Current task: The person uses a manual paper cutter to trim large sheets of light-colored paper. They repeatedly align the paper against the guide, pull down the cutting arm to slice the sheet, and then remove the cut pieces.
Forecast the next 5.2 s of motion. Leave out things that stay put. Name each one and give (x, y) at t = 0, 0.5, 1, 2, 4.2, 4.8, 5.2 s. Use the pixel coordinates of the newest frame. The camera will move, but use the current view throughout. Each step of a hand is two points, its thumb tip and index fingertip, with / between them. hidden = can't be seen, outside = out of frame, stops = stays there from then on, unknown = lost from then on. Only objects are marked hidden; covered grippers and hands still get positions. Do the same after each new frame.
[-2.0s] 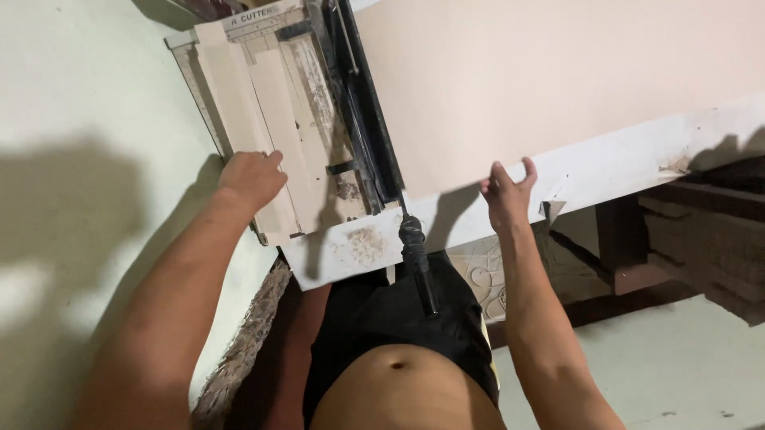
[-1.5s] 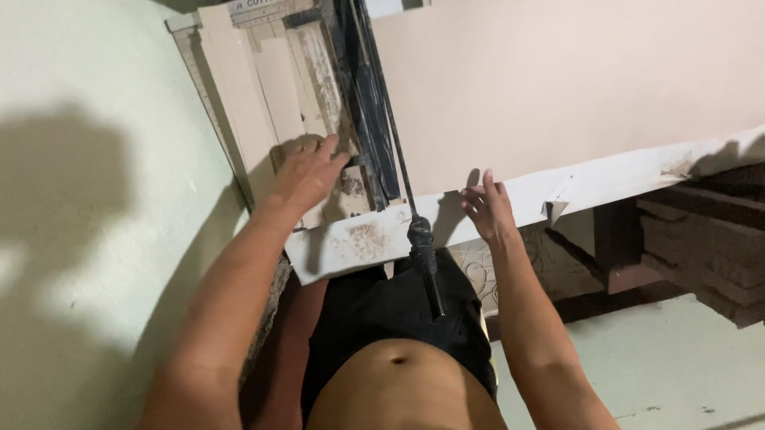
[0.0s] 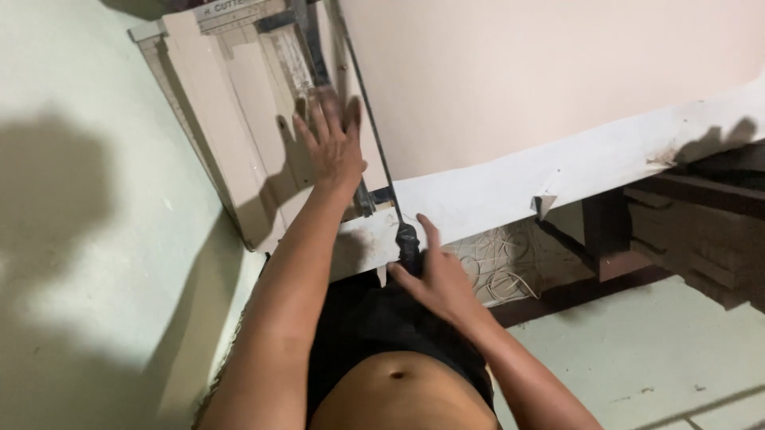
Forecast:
large beige paper sheet: (547, 62) (540, 81) (541, 106) (557, 57) (557, 57) (526, 68) (534, 70)
beige paper strip: (355, 102) (225, 124) (221, 124) (221, 124) hidden hidden hidden
beige paper strip: hidden hidden hidden hidden (349, 124) (226, 126) (226, 126)
left hand: (361, 165)/(353, 100) (281, 207)/(281, 214) (347, 159)/(354, 129) (364, 165)/(348, 108) (380, 185)/(373, 202) (349, 174)/(345, 133) (366, 163)/(342, 105)
right hand: (398, 265)/(419, 215) (493, 158)/(497, 161) (469, 189)/(471, 190) (398, 259)/(412, 212) (453, 181)/(461, 190) (457, 166)/(452, 175) (423, 205)/(435, 187)

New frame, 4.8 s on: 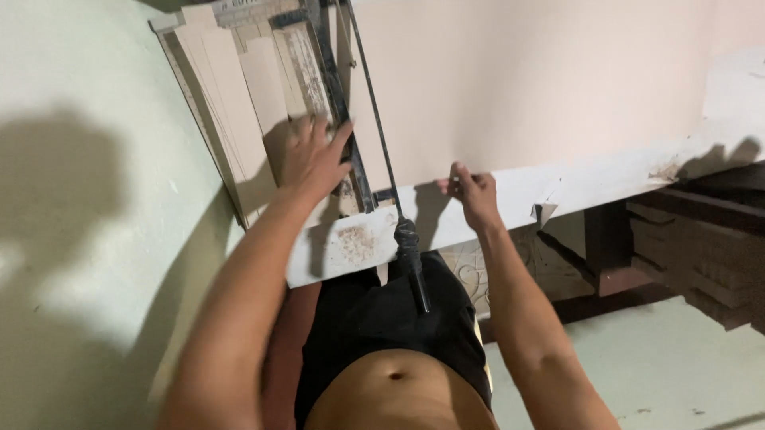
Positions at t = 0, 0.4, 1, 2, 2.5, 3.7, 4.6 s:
large beige paper sheet: (526, 74) (531, 74) (531, 74) (515, 78) (523, 70) (534, 91) (517, 69)
beige paper strip: hidden hidden (363, 102) (230, 117) (230, 117) hidden hidden
beige paper strip: hidden hidden hidden hidden (363, 101) (240, 118) (236, 119)
left hand: (350, 168)/(349, 129) (367, 160)/(347, 103) (384, 156)/(374, 141) (368, 162)/(352, 103) (367, 162)/(353, 100) (279, 197)/(283, 202) (371, 166)/(354, 102)
right hand: (457, 168)/(452, 177) (420, 201)/(433, 186) (410, 268)/(425, 220) (458, 162)/(458, 167) (393, 244)/(407, 211) (497, 171)/(499, 176) (396, 257)/(412, 211)

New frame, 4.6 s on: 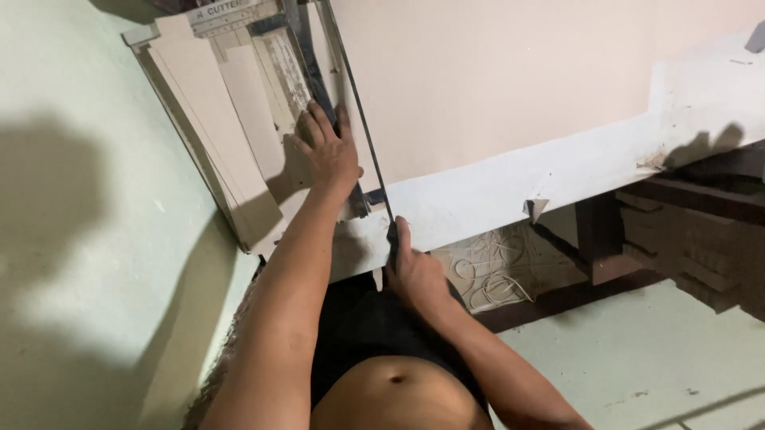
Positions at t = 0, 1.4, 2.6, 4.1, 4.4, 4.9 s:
large beige paper sheet: (500, 66) (483, 80) (484, 73) (484, 73) (484, 73) (483, 64)
beige paper strip: hidden hidden (280, 133) (220, 139) (220, 139) hidden
beige paper strip: hidden hidden hidden (350, 108) (349, 107) (244, 134)
left hand: (358, 170)/(337, 107) (362, 165)/(338, 112) (333, 203)/(330, 212) (361, 169)/(341, 105) (365, 157)/(375, 131) (302, 223)/(306, 223)
right hand: (388, 262)/(402, 215) (443, 169)/(442, 171) (470, 169)/(481, 170) (399, 236)/(402, 204) (392, 264)/(413, 220) (383, 178)/(385, 153)

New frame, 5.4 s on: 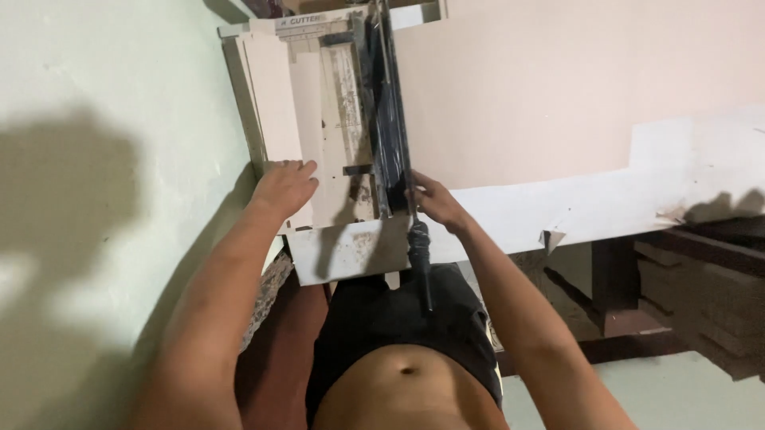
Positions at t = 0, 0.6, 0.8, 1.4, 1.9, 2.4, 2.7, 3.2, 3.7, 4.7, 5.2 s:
large beige paper sheet: (520, 98) (515, 104) (515, 104) (723, 89) (659, 133) (609, 121) (604, 120) (516, 130) (519, 103) (501, 100) (501, 100)
beige paper strip: hidden hidden hidden hidden hidden hidden hidden hidden hidden (388, 114) (323, 119)
left hand: (305, 190)/(302, 190) (300, 170)/(253, 148) (324, 178)/(270, 147) (386, 276)/(361, 238) (351, 324)/(327, 303) (353, 341)/(330, 324) (342, 323)/(321, 301) (349, 282)/(342, 256) (384, 194)/(382, 160) (384, 173)/(382, 115) (358, 192)/(357, 201)
right hand: (402, 192)/(403, 172) (498, 312)/(501, 299) (516, 250)/(522, 239) outside (712, 53)/(731, 50) (550, 210)/(536, 217) (545, 187)/(538, 196) (470, 205)/(471, 208) (458, 180)/(457, 182) (404, 251)/(419, 214) (467, 197)/(470, 201)

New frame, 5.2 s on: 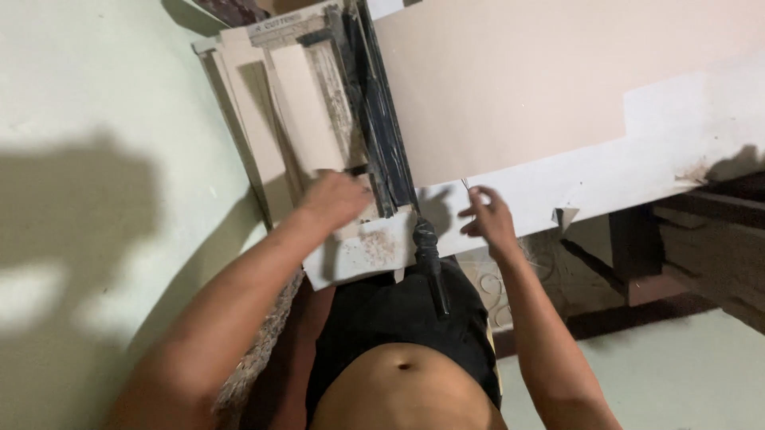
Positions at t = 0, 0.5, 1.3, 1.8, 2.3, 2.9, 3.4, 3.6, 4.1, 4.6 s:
black cutter blade arm with handle: (424, 234) (424, 234) (415, 220) (426, 235) stops
large beige paper sheet: (502, 78) (498, 95) (487, 77) (487, 77) (488, 112) (477, 84) (477, 84) (477, 84) (486, 77) (471, 109)
beige paper strip: (311, 125) (261, 126) (261, 126) hidden hidden hidden hidden hidden hidden hidden
beige paper strip: hidden hidden (377, 108) (369, 120) (264, 127) (264, 127) hidden hidden hidden hidden
beige paper strip: hidden hidden hidden hidden hidden hidden (382, 108) (383, 113) (263, 126) hidden
left hand: (357, 195)/(357, 205) (334, 179)/(334, 158) (387, 166)/(371, 109) (386, 187)/(382, 192) (320, 185)/(332, 171) (387, 165)/(373, 106) (387, 164)/(384, 108) (399, 166)/(403, 159) (306, 191)/(303, 175) (290, 150)/(238, 135)
right hand: (471, 187)/(475, 189) (464, 178)/(466, 181) (415, 242)/(424, 207) (450, 207)/(447, 202) (473, 188)/(475, 192) (439, 201)/(446, 188) (412, 261)/(435, 213) (435, 248)/(439, 211) (489, 159)/(485, 168) (462, 191)/(460, 198)

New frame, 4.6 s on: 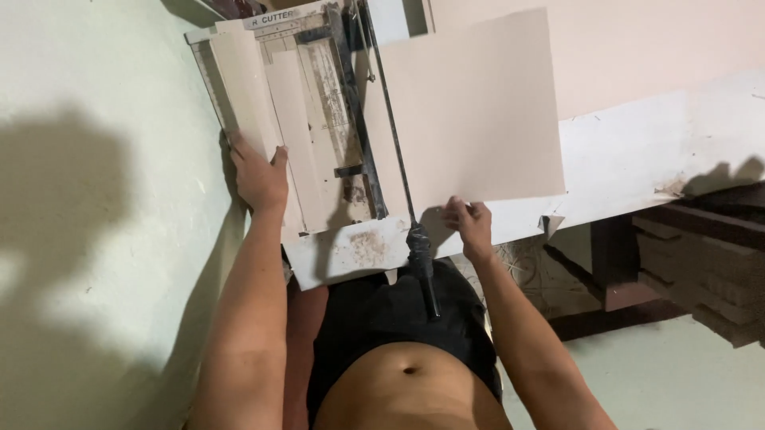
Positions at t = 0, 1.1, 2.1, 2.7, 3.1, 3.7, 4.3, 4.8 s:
black cutter blade arm with handle: (418, 240) (411, 219) (421, 239) (421, 239) (413, 227) (419, 240) stops
large beige paper sheet: (464, 117) (467, 84) (458, 114) (455, 95) (455, 95) (455, 95) (437, 102) (438, 96)
beige paper strip: hidden hidden hidden hidden (378, 110) (278, 117) (254, 123) (254, 123)
left hand: (282, 149)/(229, 131) (379, 167)/(367, 110) (310, 186)/(312, 171) (383, 167)/(370, 108) (384, 169)/(370, 110) (313, 189)/(315, 197) (371, 169)/(368, 129) (386, 167)/(370, 111)
right hand: (452, 197)/(450, 204) (412, 248)/(419, 212) (471, 187)/(474, 195) (436, 209)/(441, 195) (411, 251)/(424, 211) (474, 172)/(472, 181) (445, 177)/(441, 185) (415, 255)/(434, 204)

